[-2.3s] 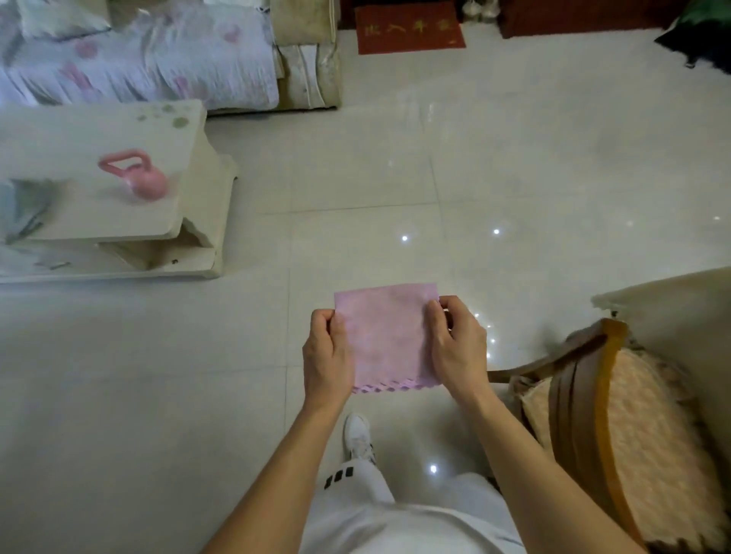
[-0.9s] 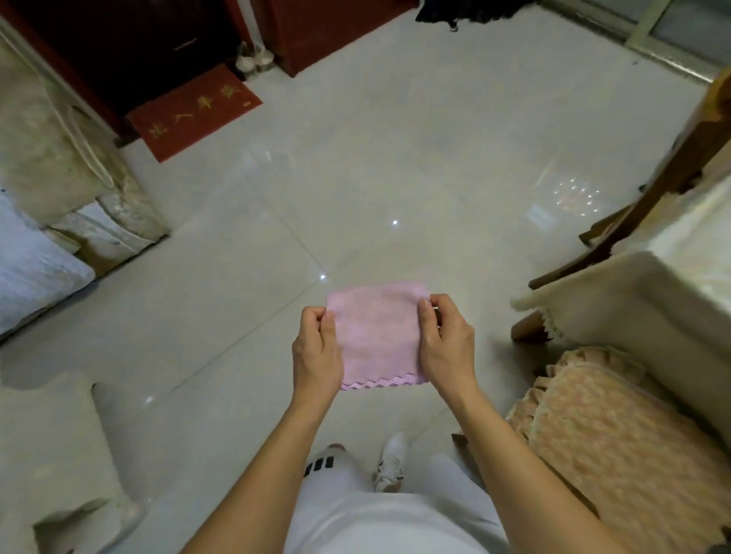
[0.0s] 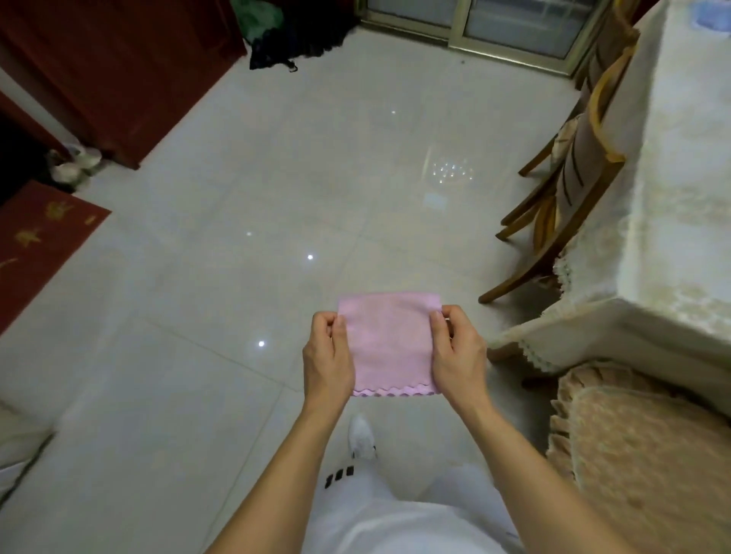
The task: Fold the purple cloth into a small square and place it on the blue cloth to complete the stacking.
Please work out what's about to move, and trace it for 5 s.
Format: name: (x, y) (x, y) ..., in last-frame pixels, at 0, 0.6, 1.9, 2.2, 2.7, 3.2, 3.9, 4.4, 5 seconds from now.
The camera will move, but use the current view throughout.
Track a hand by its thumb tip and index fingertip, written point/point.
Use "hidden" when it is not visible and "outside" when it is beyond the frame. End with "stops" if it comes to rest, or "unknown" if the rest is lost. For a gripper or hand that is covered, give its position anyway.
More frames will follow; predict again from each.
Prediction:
folded purple cloth: (392, 344) (427, 252) (534, 85) (523, 37) outside outside outside outside outside
left hand: (336, 319)/(341, 331) (385, 223)/(388, 234) (502, 66)/(505, 76) (496, 18)/(498, 26) outside outside outside outside outside
right hand: (437, 315)/(433, 324) (473, 235)/(466, 244) (570, 71)/(562, 82) (555, 28)/(548, 38) outside outside outside outside outside

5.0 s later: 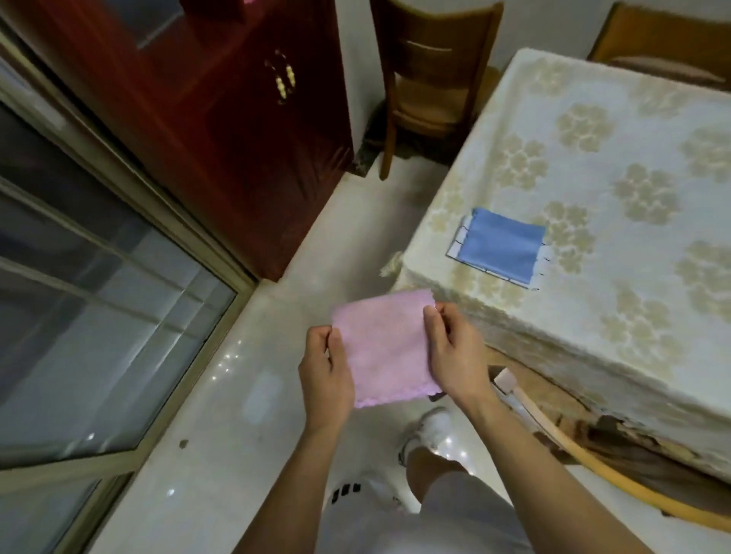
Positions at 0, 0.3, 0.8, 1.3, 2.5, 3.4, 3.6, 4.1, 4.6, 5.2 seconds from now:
folded purple cloth: (386, 346) (446, 294) (518, 265) (517, 248) (504, 238) (509, 232) (507, 236) stops
left hand: (334, 333)/(342, 340) (399, 272)/(403, 280) (477, 238)/(480, 246) (485, 222)/(484, 229) (477, 216)/(473, 221) (477, 244)/(474, 243) (471, 260)/(471, 254) (466, 264)/(468, 259) (470, 254)/(468, 255) (466, 257)/(467, 252)
right hand: (430, 310)/(424, 328) (497, 267)/(485, 281) (566, 251)/(561, 254) (561, 247)/(558, 247) (539, 241)/(540, 247) (545, 266)/(549, 267) (548, 281)/(551, 278) (527, 275)/(526, 281) (524, 273)/(531, 282) (522, 279)/(529, 283)

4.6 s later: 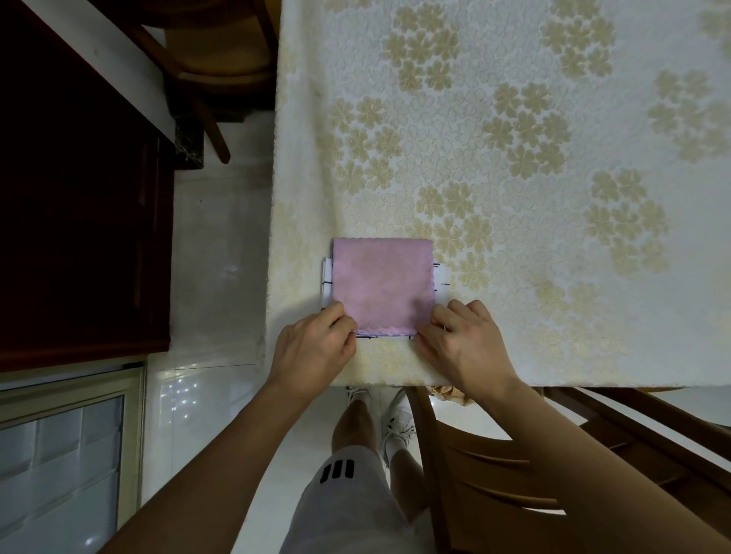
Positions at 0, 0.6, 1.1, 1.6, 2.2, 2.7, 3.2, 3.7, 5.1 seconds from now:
left hand: (346, 333)/(345, 334) (343, 339)/(341, 333) (339, 336)/(335, 343) (344, 325)/(338, 330) (332, 244)/(328, 247) (337, 242)/(338, 247) (310, 286)/(311, 295) (317, 309)/(318, 314) (316, 321)/(311, 323)
right hand: (424, 326)/(437, 335) (425, 334)/(434, 333) (434, 322)/(441, 333) (430, 319)/(442, 323) (427, 244)/(436, 256) (448, 256)/(449, 259) (427, 263)/(436, 272) (355, 297)/(350, 296) (330, 278)/(325, 283)

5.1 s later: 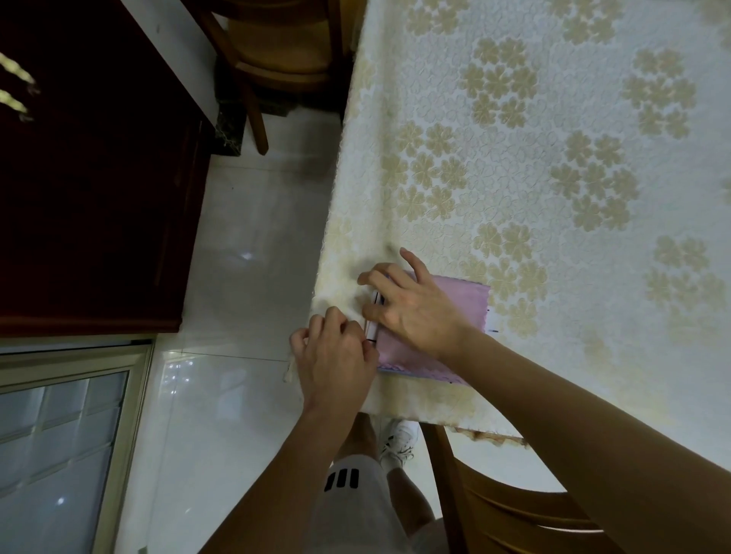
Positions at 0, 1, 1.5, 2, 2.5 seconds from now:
left hand: (360, 346)/(354, 346) (397, 361)/(396, 335) (409, 380)/(411, 355) (402, 376)/(411, 361) (422, 354)/(407, 303)
right hand: (381, 305)/(374, 308) (522, 339)/(518, 335) (482, 353)/(483, 355) (446, 377)/(445, 344) (439, 350)/(455, 309)

